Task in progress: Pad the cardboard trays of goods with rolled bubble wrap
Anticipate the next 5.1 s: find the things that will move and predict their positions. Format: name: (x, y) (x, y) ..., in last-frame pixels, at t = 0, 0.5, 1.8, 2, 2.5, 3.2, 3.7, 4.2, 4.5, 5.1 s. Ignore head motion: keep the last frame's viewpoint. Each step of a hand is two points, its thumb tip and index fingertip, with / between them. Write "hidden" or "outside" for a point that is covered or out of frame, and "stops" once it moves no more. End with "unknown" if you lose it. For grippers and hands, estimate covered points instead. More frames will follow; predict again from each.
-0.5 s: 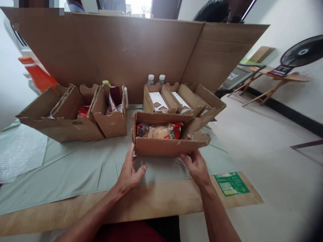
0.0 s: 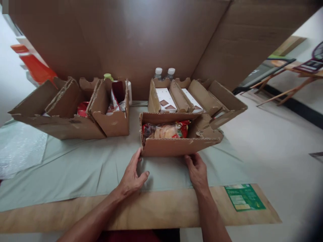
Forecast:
short bubble wrap sheet: hidden hidden (128, 172) (129, 178) (144, 178) (144, 174) (136, 190) (138, 177) (141, 178) (142, 177)
left hand: (146, 170)/(141, 148) (131, 206)/(140, 184) (137, 211)/(139, 213) (129, 203)/(132, 203) (130, 184)/(136, 178) (123, 161)/(129, 156) (110, 174)/(114, 175) (109, 187)/(117, 179) (114, 183)/(121, 178) (120, 180)/(127, 177)
right hand: (185, 153)/(185, 151) (141, 193)/(139, 183) (147, 201)/(135, 193) (151, 202)/(137, 198) (173, 179)/(168, 171) (166, 174)/(164, 170) (148, 204)/(147, 177) (158, 197)/(154, 188) (164, 180)/(160, 171) (163, 190)/(158, 182)

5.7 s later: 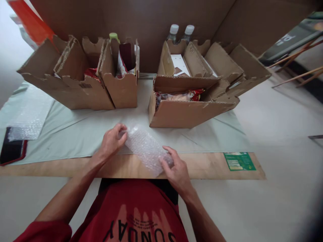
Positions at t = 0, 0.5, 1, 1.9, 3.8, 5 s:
cardboard tray of rice crackers: (186, 105) (186, 105) (186, 105) (186, 105) (186, 105) (193, 91)
short bubble wrap sheet: (146, 149) (138, 144) (138, 136) (138, 141) hidden hidden
left hand: (125, 133)/(127, 129) (125, 169)/(136, 154) (130, 149)/(132, 139) (130, 148)/(134, 143) (167, 114)/(177, 112) unknown
right hand: (161, 158)/(161, 147) (146, 157)/(141, 156) (147, 159)/(141, 152) (143, 146)/(139, 142) unknown

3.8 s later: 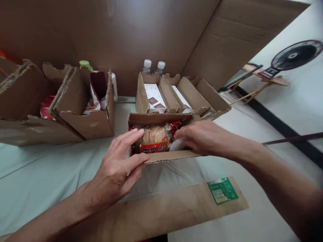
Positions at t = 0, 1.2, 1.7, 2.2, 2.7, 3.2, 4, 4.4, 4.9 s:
cardboard tray of rice crackers: (161, 139) (163, 136) (219, 159) (115, 164) (107, 164) (126, 131) (121, 95) stops
cardboard tray with red and white pouch: (91, 106) (91, 106) (91, 106) (91, 106) (91, 106) (91, 106) (84, 105) (79, 132) (135, 167)
short bubble wrap sheet: hidden hidden hidden hidden (132, 132) (134, 113) (130, 89) stops

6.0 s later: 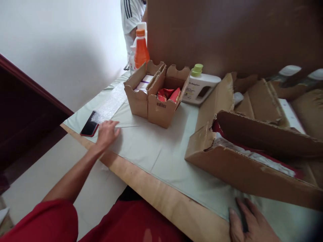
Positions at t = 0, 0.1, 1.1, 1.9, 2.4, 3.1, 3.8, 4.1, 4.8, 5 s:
long bubble wrap sheet: (108, 108) (108, 108) (182, 177) (199, 183) (194, 183) (197, 193) (197, 192) (192, 195) (174, 183) (170, 179)
left hand: (120, 131)/(121, 127) (109, 123)/(108, 121) (172, 181)/(177, 181) (173, 179)/(181, 178) (168, 157)/(174, 153) (157, 177)/(164, 172) (146, 164)/(148, 153) (151, 165)/(150, 165) (152, 163)/(168, 156) (137, 200)/(156, 191)
right hand: (231, 209)/(233, 197) (231, 208)/(233, 197) (220, 196)/(218, 184) (244, 221)/(240, 208) (223, 192)/(219, 182) (231, 238)/(227, 230) (260, 233)/(259, 218) (236, 217)/(232, 218) (174, 221)/(168, 210) (173, 213)/(166, 206)

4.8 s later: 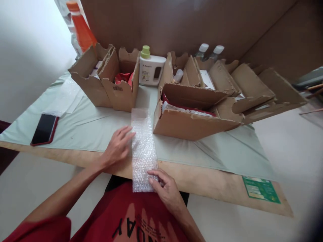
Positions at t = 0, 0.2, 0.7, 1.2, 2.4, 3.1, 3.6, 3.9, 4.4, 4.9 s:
long bubble wrap sheet: (143, 150) (140, 148) (140, 137) (139, 136) (139, 141) (139, 144) (150, 161) (157, 165) (228, 89) (185, 103)
left hand: (125, 144)/(137, 133) (118, 179)/(132, 164) (130, 150)/(130, 139) (129, 159)/(134, 153) (130, 155)/(134, 146) (129, 151)/(129, 145) (143, 165)/(147, 144) (148, 170)/(157, 152) (146, 145)/(149, 137) (148, 147)/(153, 141)
right hand: (150, 178)/(146, 174) (148, 173)/(143, 171) (150, 167)/(143, 158) (146, 155)/(140, 154) (145, 152)/(141, 148) (144, 148)/(141, 143) (148, 168)/(147, 150) (164, 167)/(157, 159) (240, 95)/(238, 94) (195, 100)/(196, 101)

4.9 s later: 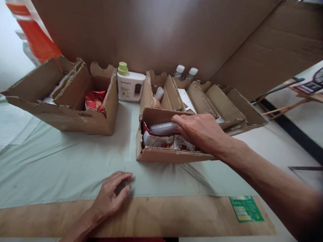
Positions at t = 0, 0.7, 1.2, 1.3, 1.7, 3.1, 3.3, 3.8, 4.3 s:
cardboard tray with red and white pouch: (174, 139) (174, 139) (174, 139) (174, 139) (173, 156) (111, 168) (105, 167) (110, 153) (128, 110)
long bubble wrap sheet: (166, 129) (165, 130) (168, 131) (168, 131) (167, 144) (103, 161) (97, 162) (102, 157) (120, 107)
left hand: (128, 184)/(133, 176) (129, 185)/(134, 178) (134, 175)/(122, 143) (144, 172)/(133, 139) (141, 195)/(133, 154) outside/(87, 200) outside/(83, 211) outside/(111, 199) (146, 154)/(136, 133)
right hand: (176, 124)/(177, 125) (179, 127)/(177, 126) (219, 165)/(228, 149) (199, 166)/(206, 149) (193, 185)/(193, 166) (154, 156)/(152, 137) (145, 146)/(149, 127) (145, 144)/(141, 124) (153, 140)/(146, 134)

